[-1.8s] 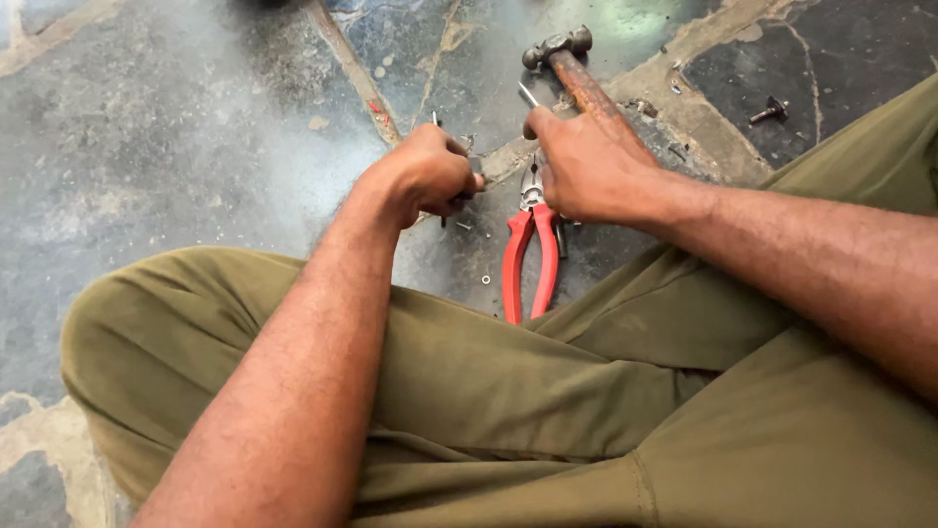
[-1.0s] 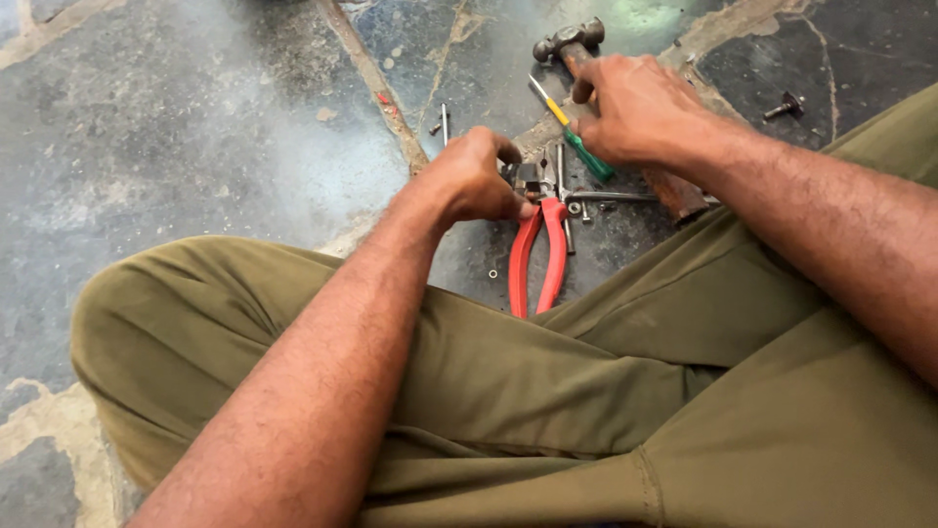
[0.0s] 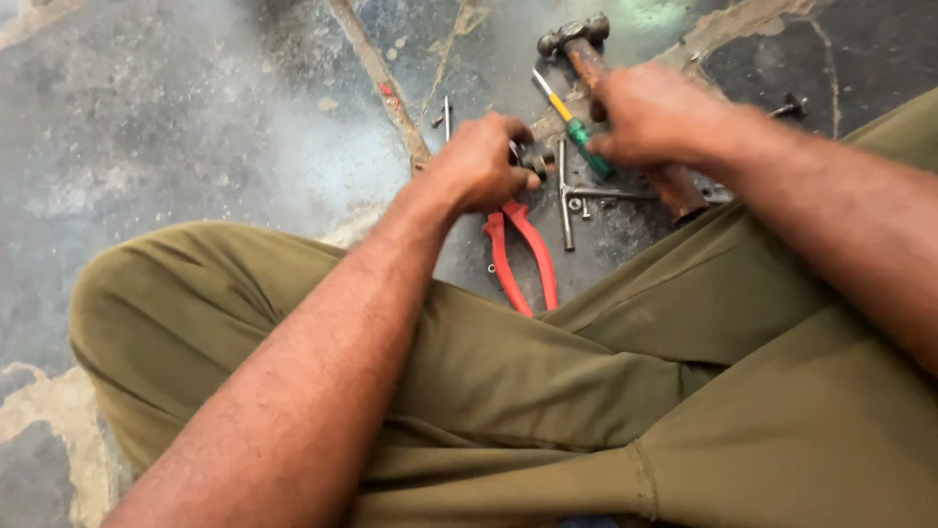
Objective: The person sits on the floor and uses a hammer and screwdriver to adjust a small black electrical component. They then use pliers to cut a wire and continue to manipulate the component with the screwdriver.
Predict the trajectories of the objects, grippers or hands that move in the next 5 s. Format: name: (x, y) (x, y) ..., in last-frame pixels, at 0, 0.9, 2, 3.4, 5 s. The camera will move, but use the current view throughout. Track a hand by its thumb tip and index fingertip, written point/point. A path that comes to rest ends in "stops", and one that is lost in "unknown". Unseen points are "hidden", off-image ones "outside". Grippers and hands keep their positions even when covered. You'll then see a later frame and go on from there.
green-handled screwdriver: (573, 126) (656, 45) (578, 91) (603, 96) (618, 104)
wooden-handled ball-peen hammer: (608, 97) (608, 97) (608, 97) (692, 54) outside
small black electrical component: (529, 160) (552, 161) (560, 175) stops
left hand: (531, 184)/(522, 142) (557, 187)/(544, 138) (575, 127)/(565, 126) (610, 133)/(602, 112) (619, 139)/(610, 115)
right hand: (590, 151)/(595, 123) outside/(695, 16) (610, 103)/(631, 41) (659, 38)/(656, 50) (915, 18)/(881, 58)

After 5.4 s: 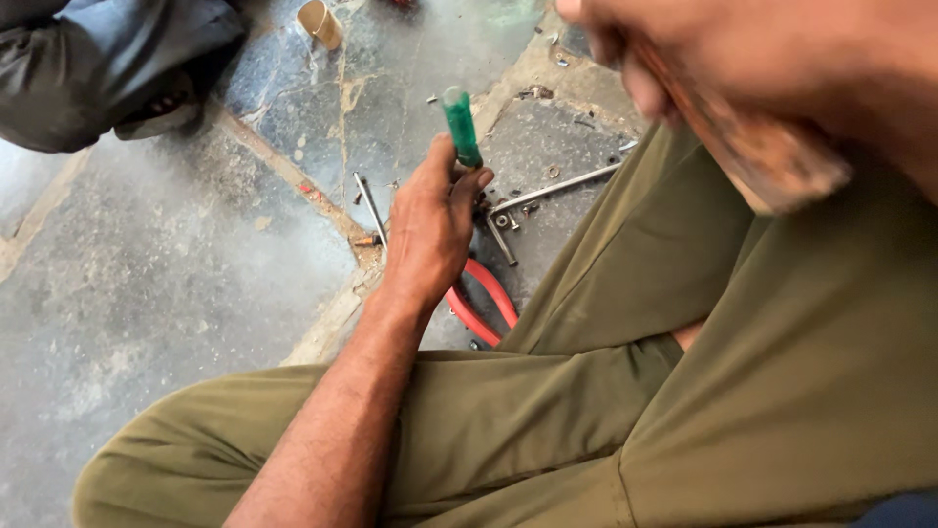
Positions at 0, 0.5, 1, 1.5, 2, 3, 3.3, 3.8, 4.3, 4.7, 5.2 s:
wooden-handled ball-peen hammer: (703, 103) (626, 117) (590, 126) (624, 107) (601, 116) (592, 121) (598, 121) (595, 105) (608, 110) (593, 114) (769, 167)
right hand: outside (581, 154)/(549, 27) (552, 174)/(511, 18) (574, 136)/(539, 38) (562, 148)/(526, 34) (554, 163)/(513, 27) (564, 161)/(521, 53) (561, 141)/(534, 45) (562, 133)/(529, 58) (556, 155)/(519, 70) (610, 109)/(618, 124)

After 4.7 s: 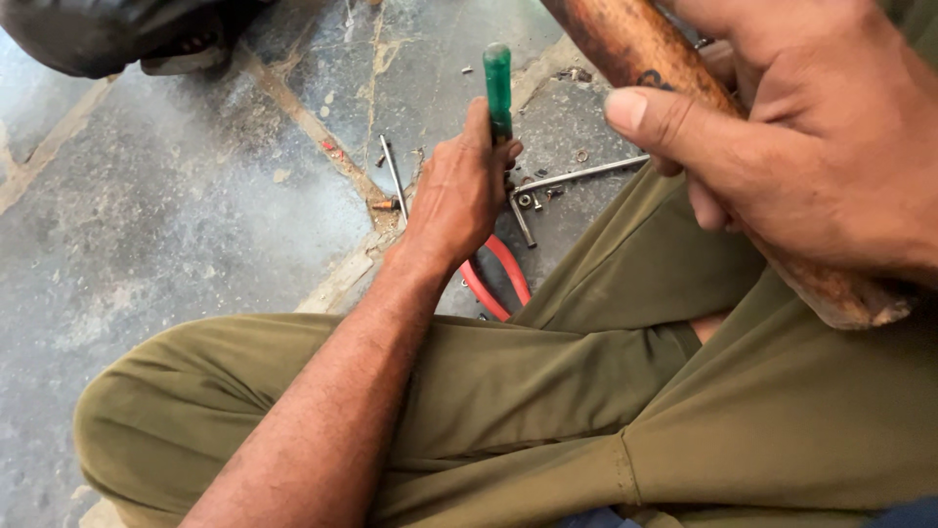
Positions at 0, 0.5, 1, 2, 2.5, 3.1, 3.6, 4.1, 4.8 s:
green-handled screwdriver: (501, 117) (503, 116) (474, 107) (498, 64) hidden hidden hidden hidden hidden
wooden-handled ball-peen hammer: (667, 73) (844, 148) (787, 133) (523, 98) stops
small black electrical component: (504, 179) (504, 179) (504, 179) (504, 179) (479, 132) (476, 146) (474, 155) (492, 174) (499, 181)
left hand: (515, 142)/(490, 131) (516, 143)/(491, 129) (495, 137)/(474, 121) (500, 117)/(486, 84) (496, 149)/(477, 98) (337, 51)/(378, 59) (464, 97)/(488, 158) (494, 133)/(478, 165) (498, 204)/(499, 159)
right hand: (625, 109)/(595, 17) (685, 70)/(684, 92) (653, 20)/(653, 2) (469, 74)/(471, 74) (501, 24)/(512, 27) (495, 102)/(511, 82) (523, 60)/(538, 51) (549, 52)/(563, 48) (544, 36)/(554, 40)

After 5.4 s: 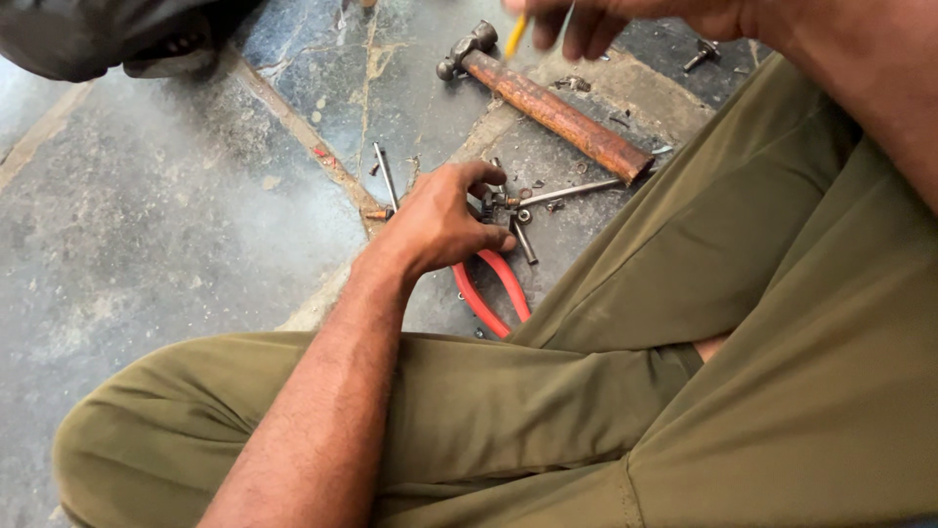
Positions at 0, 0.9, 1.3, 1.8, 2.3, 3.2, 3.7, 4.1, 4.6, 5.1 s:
green-handled screwdriver: hidden (483, 118) (470, 108) (475, 115) (470, 125) (493, 135) (497, 141) (497, 135) (487, 138) (484, 130)
wooden-handled ball-peen hammer: (545, 109) (545, 109) (545, 109) (545, 109) (545, 109) (545, 109) (545, 109) (545, 109) (545, 109) (529, 70)
left hand: (505, 242)/(497, 175) (496, 157)/(500, 146) (493, 154)/(492, 141) (489, 155)/(489, 143) (484, 160)/(483, 146) (506, 225)/(490, 180) (502, 216)/(494, 172) (514, 168)/(498, 125) (501, 162)/(502, 161) (497, 159)/(496, 159)

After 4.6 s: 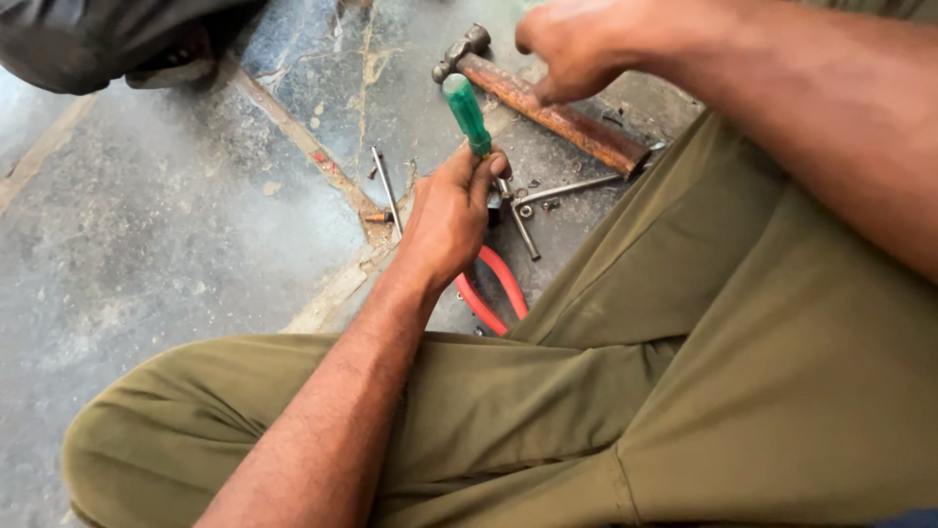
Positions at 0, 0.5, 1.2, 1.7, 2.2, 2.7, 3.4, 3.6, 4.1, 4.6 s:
green-handled screwdriver: (476, 135) (472, 128) (465, 136) (463, 137) (452, 137) (451, 134) (449, 135) (448, 134) (453, 137) (464, 139)
wooden-handled ball-peen hammer: (542, 110) (518, 57) (526, 139) (814, 197) (584, 111) (512, 119) (540, 99) (551, 98) (550, 107) (510, 139)
left hand: (491, 159)/(492, 158) (487, 156)/(486, 156) (480, 164)/(481, 160) (478, 164)/(479, 160) (473, 162)/(478, 164) (475, 162)/(477, 170) (474, 153)/(475, 157) stops
right hand: (531, 100)/(535, 59) (502, 51)/(527, 54) (594, 152)/(552, 8) (622, 121)/(589, 1) (629, 110)/outside (612, 150)/(568, 13) (616, 130)/outside (629, 132)/outside (621, 134)/outside (603, 161)/(562, 37)

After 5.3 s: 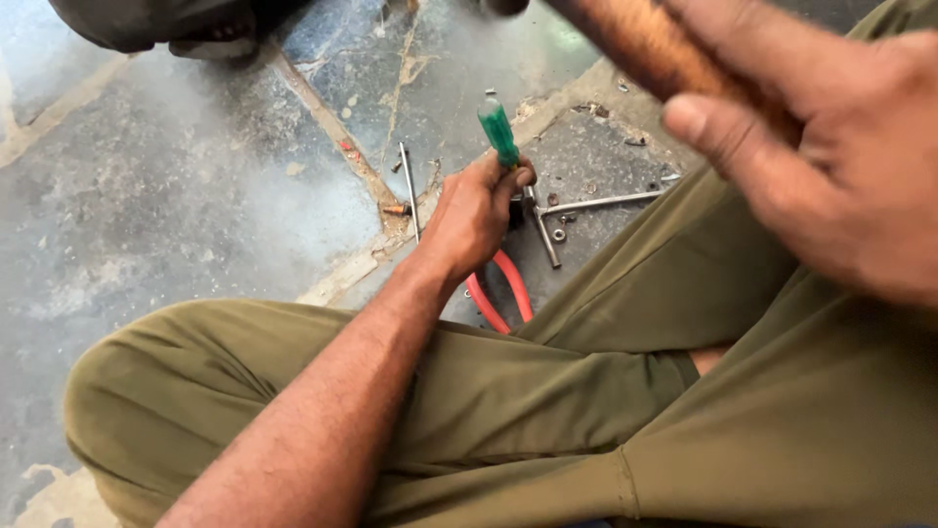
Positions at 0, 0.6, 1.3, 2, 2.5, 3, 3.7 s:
green-handled screwdriver: (506, 151) (504, 147) (499, 157) (506, 111) (543, 154) (576, 190) (528, 149)
wooden-handled ball-peen hammer: (677, 62) (697, 75) (594, 144) (592, 126) (557, 109) stops
small black electrical component: (516, 213) (516, 213) (516, 213) (516, 213) (511, 200) (427, 140) (372, 114)
metal T-handle socket wrench: (580, 205) (580, 205) (580, 205) (580, 205) (576, 214) (573, 221) (540, 217)
left hand: (518, 168)/(518, 169) (517, 169)/(519, 169) (513, 174)/(512, 177) (511, 139)/(510, 146) (528, 229)/(509, 191) (483, 141)/(428, 108) (400, 69)/(408, 73)
right hand: (683, 110)/(672, 22) (686, 118)/(658, 41) (638, 180)/(615, 73) (567, 138)/(567, 73) (553, 37)/(566, 28) (601, 208)/(601, 179) (497, 182)/(548, 156)

